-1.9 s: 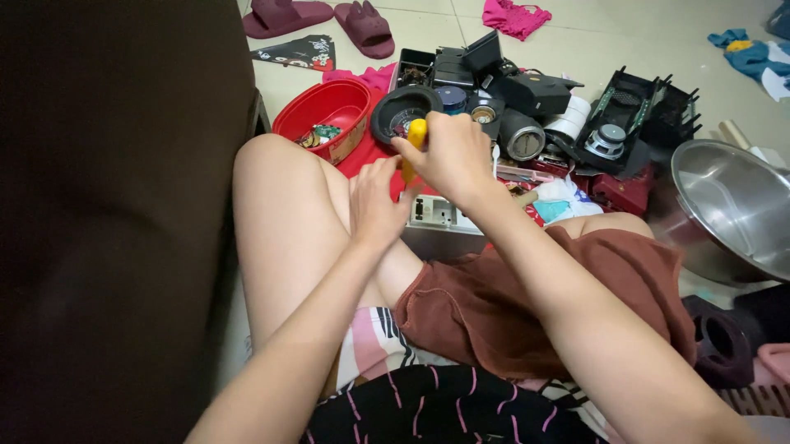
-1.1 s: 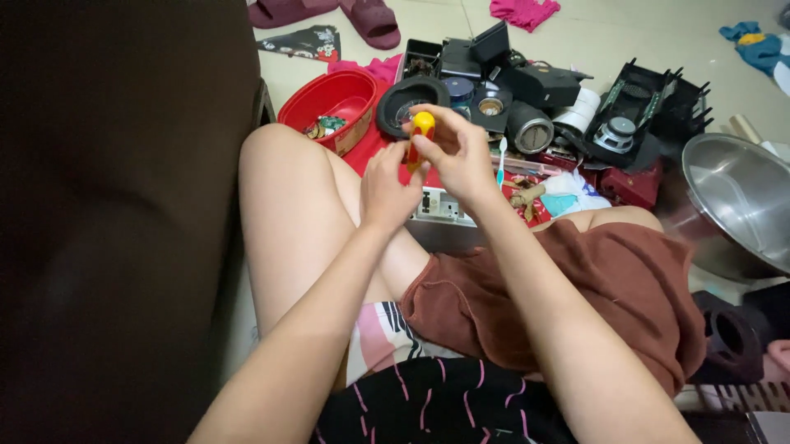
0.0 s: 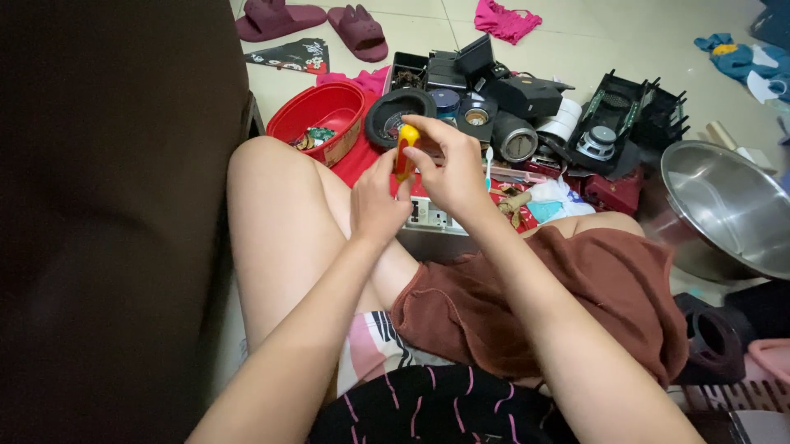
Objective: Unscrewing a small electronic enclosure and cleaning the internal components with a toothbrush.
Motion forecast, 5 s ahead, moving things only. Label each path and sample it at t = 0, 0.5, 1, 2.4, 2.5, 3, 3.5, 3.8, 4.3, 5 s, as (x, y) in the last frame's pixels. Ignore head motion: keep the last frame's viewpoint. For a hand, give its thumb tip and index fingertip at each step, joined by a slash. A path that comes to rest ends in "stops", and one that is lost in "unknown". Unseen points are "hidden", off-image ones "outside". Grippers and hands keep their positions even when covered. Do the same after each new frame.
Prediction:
yellow and red screwdriver: (404, 157) (405, 165) (410, 153) (409, 162) (409, 158) (497, 145) (588, 239) (597, 248) stops
grey plastic speaker enclosure: (430, 229) (438, 228) (439, 227) (437, 232) (437, 231) (444, 236) (435, 226) (450, 178) (433, 196) (446, 209)
grey front panel with speaker driver: hidden hidden hidden hidden hidden hidden hidden (449, 222) (441, 237) (452, 245)
left hand: (413, 182)/(402, 158) (416, 183)/(404, 163) (412, 184)/(404, 153) (415, 190)/(403, 167) (413, 191)/(399, 168) (441, 209)/(397, 163) (438, 266)/(431, 204) (453, 202)/(428, 148) (440, 210)/(415, 167) (451, 232)/(440, 182)
right hand: (406, 150)/(403, 119) (411, 147)/(380, 144) (406, 134)/(408, 123) (417, 151)/(392, 143) (404, 152)/(393, 129) (515, 116)/(527, 116) (631, 226)/(618, 232) (645, 236)/(625, 239) stops

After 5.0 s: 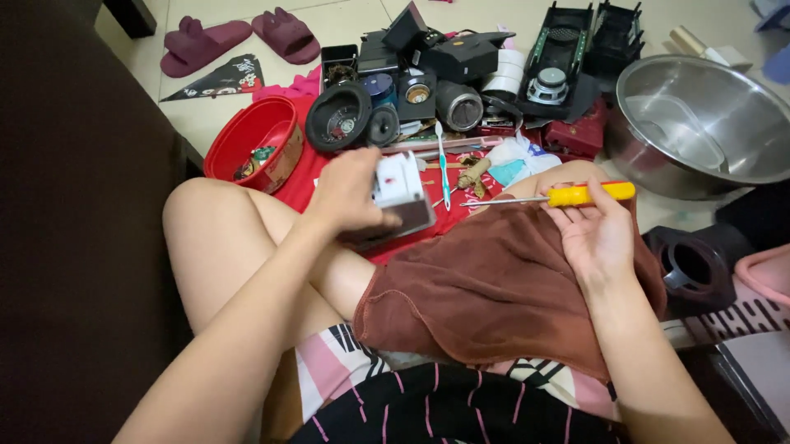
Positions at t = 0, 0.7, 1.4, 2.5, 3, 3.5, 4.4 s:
yellow and red screwdriver: (555, 197) (498, 176) (439, 184) hidden (436, 199) (425, 204) (434, 192)
grey plastic speaker enclosure: (385, 197) (395, 217) (398, 212) (401, 211) stops
left hand: (399, 218)/(377, 170) (409, 253)/(397, 193) (416, 253)/(392, 189) (413, 242)/(390, 188) stops
right hand: (598, 173)/(584, 179) (499, 157)/(518, 147) (422, 165)/(450, 173) (426, 215)/(436, 193) (414, 190)/(469, 181) (424, 220)/(414, 203) (422, 184)/(471, 180)

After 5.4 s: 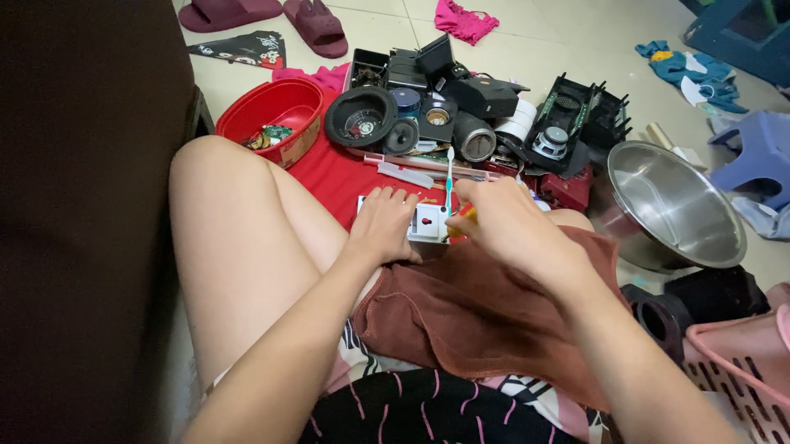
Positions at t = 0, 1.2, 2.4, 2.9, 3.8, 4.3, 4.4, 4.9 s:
yellow and red screwdriver: (462, 220) (470, 229) (469, 207) (560, 179) (528, 220) (556, 216) (555, 219) (549, 225)
grey plastic speaker enclosure: (415, 228) (414, 230) (408, 217) (395, 198) (430, 182) (407, 196) (406, 192) (399, 200)
grey front panel with speaker driver: hidden hidden hidden (397, 235) (474, 202) (453, 196) (453, 195) hidden
left hand: (418, 265)/(408, 204) (415, 263)/(411, 202) (413, 245)/(403, 188) (409, 220)/(383, 172) (453, 178)/(411, 158) (411, 169)/(397, 184) (419, 167)/(401, 177) (405, 229)/(401, 170)
right hand: (454, 226)/(464, 211) (458, 214)/(484, 218) (494, 216)/(479, 220) (596, 210)/(609, 190) (545, 230)/(564, 221) (607, 222)/(595, 235) (608, 224)/(596, 235) (608, 222)/(598, 243)

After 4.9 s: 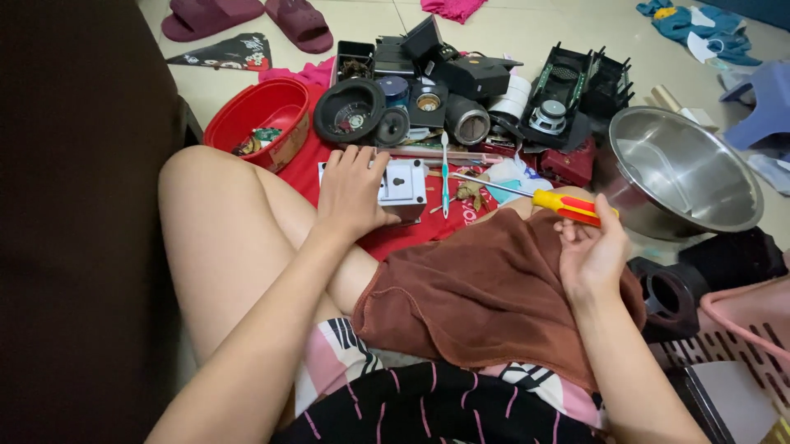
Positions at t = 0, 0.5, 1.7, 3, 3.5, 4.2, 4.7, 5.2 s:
yellow and red screwdriver: (543, 199) (502, 213) (450, 186) (432, 181) (431, 181) (430, 174) (437, 184) (436, 180)
grey plastic speaker enclosure: (386, 190) (388, 198) (390, 208) (365, 205) stops
left hand: (397, 218)/(385, 159) (394, 225)/(387, 166) (398, 245)/(392, 178) (437, 198)/(441, 183) (451, 192)/(431, 186) (432, 197)/(434, 186) (441, 202)/(430, 191) (453, 192)/(429, 181)
right hand: (604, 189)/(596, 211) (539, 194)/(541, 199) (450, 162)/(468, 169) (455, 177)/(449, 190) (419, 173)/(434, 163) (424, 192)/(426, 177) (442, 204)/(438, 189) (424, 164)/(454, 157)

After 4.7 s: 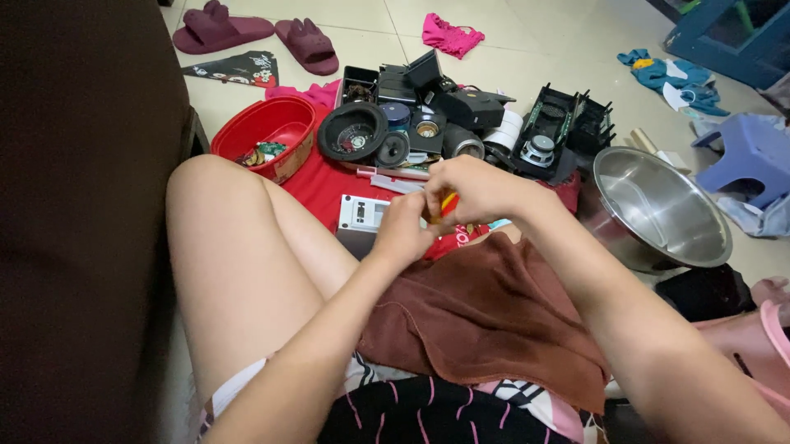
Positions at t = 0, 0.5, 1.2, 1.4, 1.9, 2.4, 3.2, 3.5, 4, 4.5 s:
yellow and red screwdriver: (442, 211) (445, 207) (444, 202) (451, 200) (441, 209) (529, 202) (534, 256) (536, 249) (484, 212) (439, 232)
grey plastic speaker enclosure: (369, 224) (372, 226) (369, 226) (371, 219) (364, 230) (382, 233) (383, 234) (388, 217) (378, 183) (305, 182)
grey front panel with speaker driver: hidden hidden hidden hidden hidden hidden hidden (394, 259) (394, 259) (381, 241)
left hand: (442, 228)/(433, 218) (454, 220)/(432, 208) (456, 216)/(432, 203) (443, 224)/(435, 211) (449, 232)/(425, 217) (422, 248)/(413, 201) (382, 213)/(372, 160) (376, 249)/(369, 195) (330, 176)/(367, 181) (257, 193)/(301, 176)
right hand: (445, 230)/(443, 215) (430, 192)/(457, 188) (429, 183)/(462, 181) (448, 207)/(444, 182) (421, 202)/(440, 179) (548, 170)/(572, 165) (554, 240)/(565, 248) (563, 235)/(573, 245) (528, 196)/(519, 201) (365, 248)/(387, 212)

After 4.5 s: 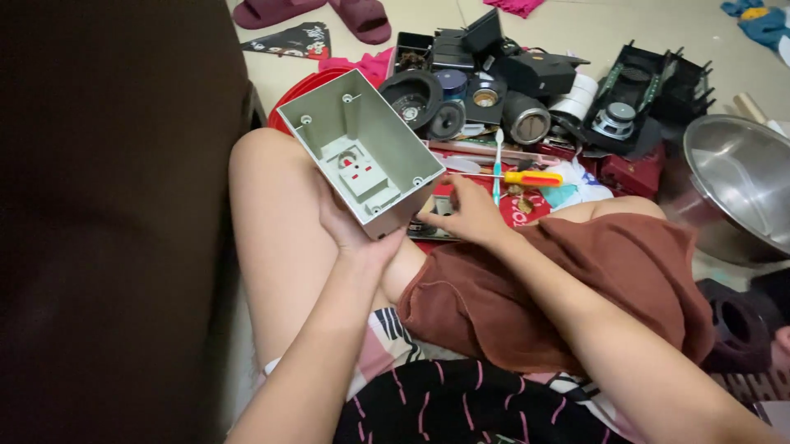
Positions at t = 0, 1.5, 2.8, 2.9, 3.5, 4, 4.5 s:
yellow and red screwdriver: (512, 178) (512, 178) (512, 178) (512, 178) (512, 178) (514, 204) (521, 173)
grey plastic speaker enclosure: (360, 153) (432, 207) hidden hidden hidden (428, 207) (427, 207)
grey front panel with speaker driver: (436, 215) (447, 161) stops
white and teal toothbrush: (497, 169) (497, 169) (497, 169) (480, 168) (485, 167) (490, 159) (498, 158)
left hand: (314, 165)/(356, 147) (428, 185)/(393, 153) unknown
right hand: (418, 222)/(441, 185) (450, 187)/(445, 178) (499, 187)/(500, 191) (500, 186)/(500, 191) (501, 186)/(501, 191) (494, 189)/(496, 195) (503, 173)/(510, 180)

